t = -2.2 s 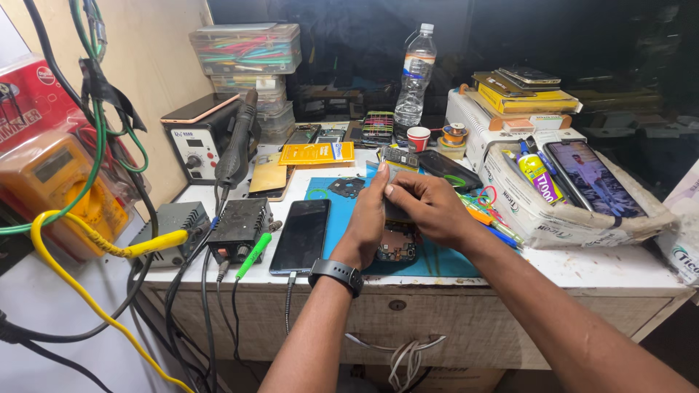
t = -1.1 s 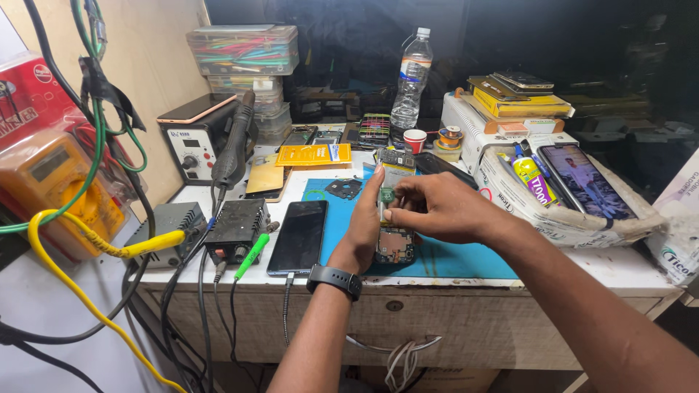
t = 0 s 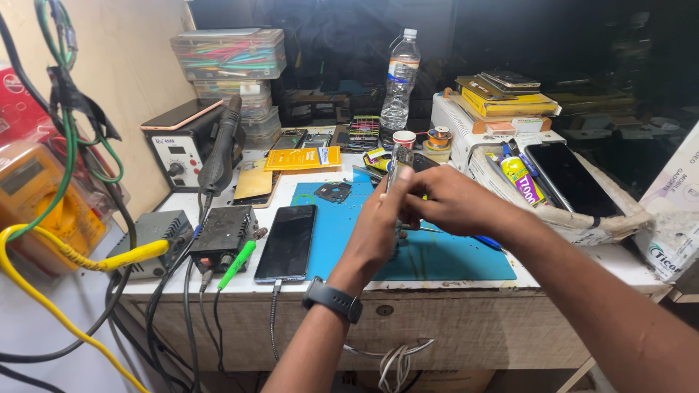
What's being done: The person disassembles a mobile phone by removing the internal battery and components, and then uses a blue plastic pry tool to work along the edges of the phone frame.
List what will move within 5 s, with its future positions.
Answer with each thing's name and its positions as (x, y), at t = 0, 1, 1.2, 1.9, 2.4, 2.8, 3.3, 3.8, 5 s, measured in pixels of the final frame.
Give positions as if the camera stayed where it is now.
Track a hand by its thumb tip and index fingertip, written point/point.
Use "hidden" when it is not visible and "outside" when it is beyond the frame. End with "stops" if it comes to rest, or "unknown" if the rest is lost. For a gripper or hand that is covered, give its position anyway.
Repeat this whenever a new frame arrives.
opened phone frame: (398, 199) (399, 212) (398, 209) (399, 208) (398, 207) (398, 207) (399, 206) (379, 187) (389, 178)
phone battery: hidden (396, 210) (395, 208) (398, 204) (398, 203) (397, 204) (397, 202) (410, 181) (413, 163)
left hand: (401, 176)/(416, 197) (391, 165)/(417, 218) (391, 167)/(416, 216) (392, 166)/(410, 215) (393, 165)/(409, 213) (392, 164)/(412, 213) (394, 165)/(417, 207) (358, 150)/(408, 177) (387, 149)/(413, 162)
right hand: (396, 199)/(399, 212) (392, 196)/(396, 210) (392, 192)/(396, 212) (393, 191)/(404, 214) (397, 192)/(407, 216) (396, 191)/(405, 214) (398, 190)/(407, 214) (427, 173)/(443, 195) (424, 160)/(411, 160)

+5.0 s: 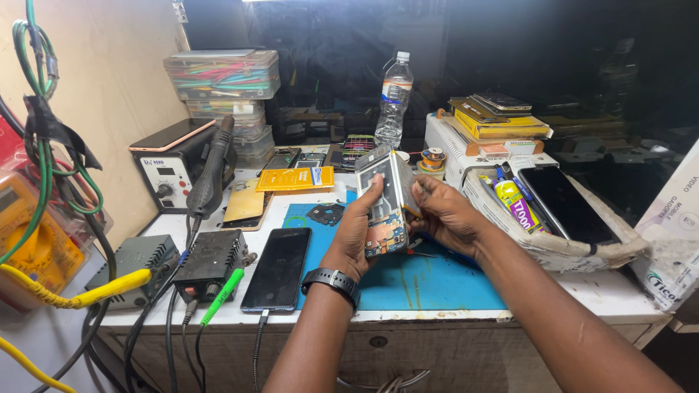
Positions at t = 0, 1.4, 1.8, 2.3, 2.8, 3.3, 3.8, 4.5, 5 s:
opened phone frame: (380, 203) (317, 198) (330, 192) (342, 190) (362, 177) (366, 181) (356, 181) (341, 181) (361, 181)
phone battery: (404, 187) (413, 191) (411, 191) (409, 197) (419, 203) stops
orange-handled screwdriver: (388, 250) (388, 250) (388, 250) (388, 250) (388, 250) (388, 250) (388, 250) (381, 224) hidden
small peach-colored packet: hidden hidden hidden hidden hidden hidden (484, 134) (497, 156) (497, 156)
left hand: (378, 175)/(404, 187) (340, 198)/(303, 201) (351, 195)/(309, 178) (364, 197)/(321, 186) (373, 200)/(345, 168) (376, 199)/(348, 172) (367, 197)/(334, 182) (352, 193)/(320, 187) (360, 195)/(340, 175)
right hand: (415, 184)/(402, 184) (426, 183)/(421, 188) (425, 183)/(418, 190) (421, 189)/(416, 179) (482, 151)/(473, 143) (491, 169)/(479, 162) (476, 144)/(480, 138) (393, 232)/(390, 216) (427, 193)/(430, 180)

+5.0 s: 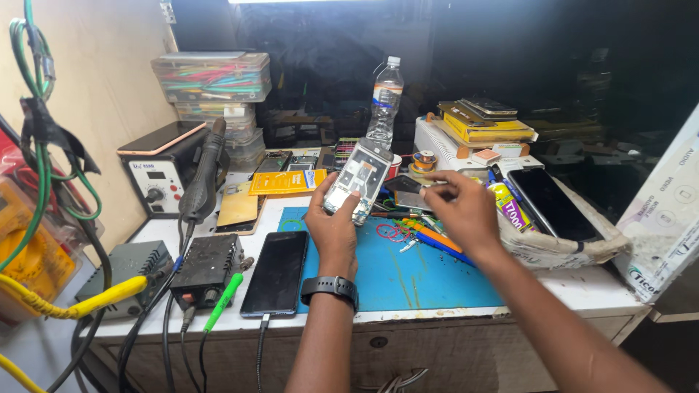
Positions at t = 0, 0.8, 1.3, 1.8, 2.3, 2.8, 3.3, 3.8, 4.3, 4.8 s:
opened phone frame: (359, 180) (389, 253) (386, 271) stops
small thin metal blade: (435, 182) (440, 205) (389, 236) (372, 243) (370, 243) (370, 245) (370, 243) (372, 246) (383, 252) (389, 262)
left hand: (359, 194)/(338, 173) (365, 205)/(366, 216) (368, 216)/(356, 230) stops
right hand: (426, 192)/(428, 180) (440, 211)/(439, 200) (402, 243)/(400, 232) (387, 252)/(381, 239) (383, 252)/(379, 241) (382, 253)/(378, 242) (381, 252)/(377, 242) (385, 254)/(380, 244) (393, 262)/(388, 250) (403, 271)/(397, 259)

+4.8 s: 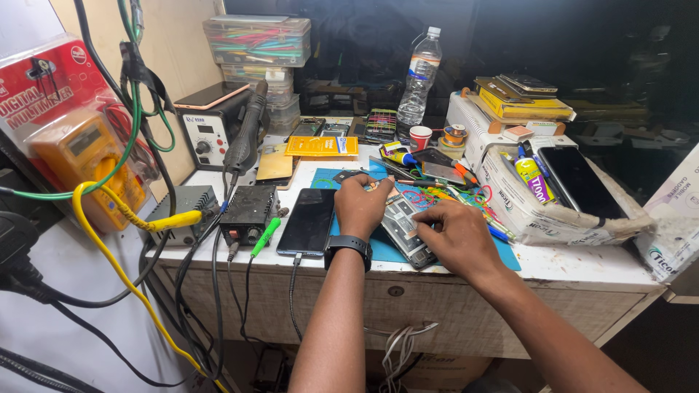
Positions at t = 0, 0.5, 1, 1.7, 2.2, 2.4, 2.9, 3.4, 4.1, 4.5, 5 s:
small thin metal blade: (410, 219) (418, 231) hidden hidden hidden hidden hidden hidden (411, 232) (411, 231) (420, 228)
left hand: (392, 179)/(381, 191) (392, 179)/(380, 190) (386, 175)/(380, 186) (378, 174)/(376, 186) stops
right hand: (421, 227)/(417, 217) (430, 239)/(425, 229) (411, 217)/(409, 207) (386, 212)/(382, 204) (393, 221)/(390, 212) (398, 226)/(395, 216) (407, 230)/(400, 220) (418, 235)/(410, 225) (425, 241)/(418, 233) (434, 240)/(419, 232) (443, 232)/(428, 229)

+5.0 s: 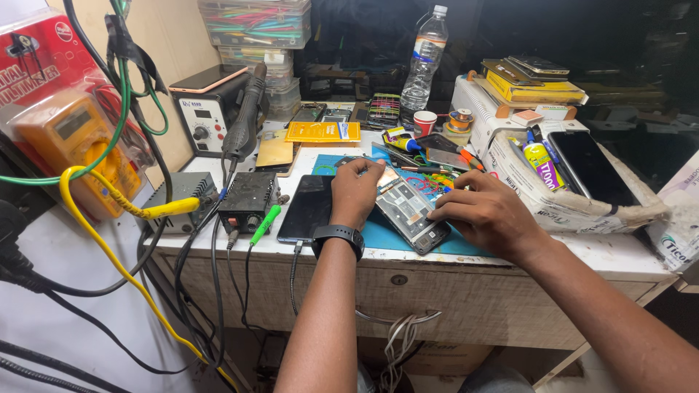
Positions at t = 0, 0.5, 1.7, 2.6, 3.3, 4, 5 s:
right hand: (448, 221)/(433, 217) (429, 213)/(425, 204) (408, 192)/(407, 185) (417, 201)/(413, 194) (433, 219)/(430, 209) (424, 220)/(431, 219) (401, 193)/(396, 188)

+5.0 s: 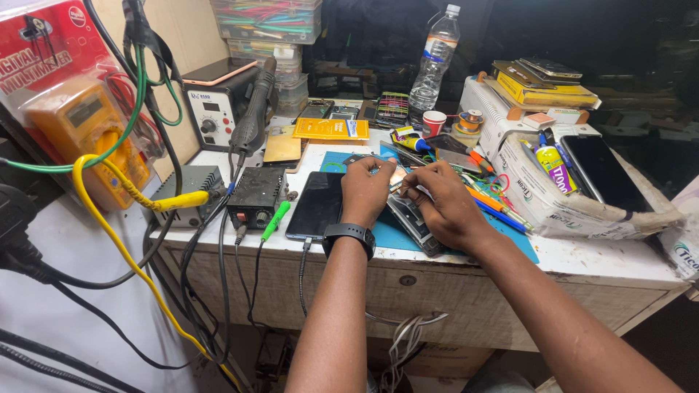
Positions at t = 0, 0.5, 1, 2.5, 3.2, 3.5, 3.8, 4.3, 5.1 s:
opened phone frame: (411, 213) (413, 213) (414, 211) (409, 204) (413, 203) (416, 201) (418, 202) (419, 204) (414, 199)
left hand: (394, 161)/(389, 172) (393, 161)/(388, 172) (393, 158)/(389, 169) (391, 179)/(394, 161) (401, 176)/(398, 154) (400, 181)/(398, 151) (404, 183)/(400, 152) (407, 184)/(401, 152) (403, 181)/(393, 151)
right hand: (412, 195)/(407, 189) (410, 196)/(412, 194) (405, 198)/(406, 194) (412, 195)/(411, 190) (417, 190)/(413, 187) (428, 185)/(424, 183) (419, 194)/(417, 184) (420, 195)/(416, 191) (433, 198)/(429, 193)

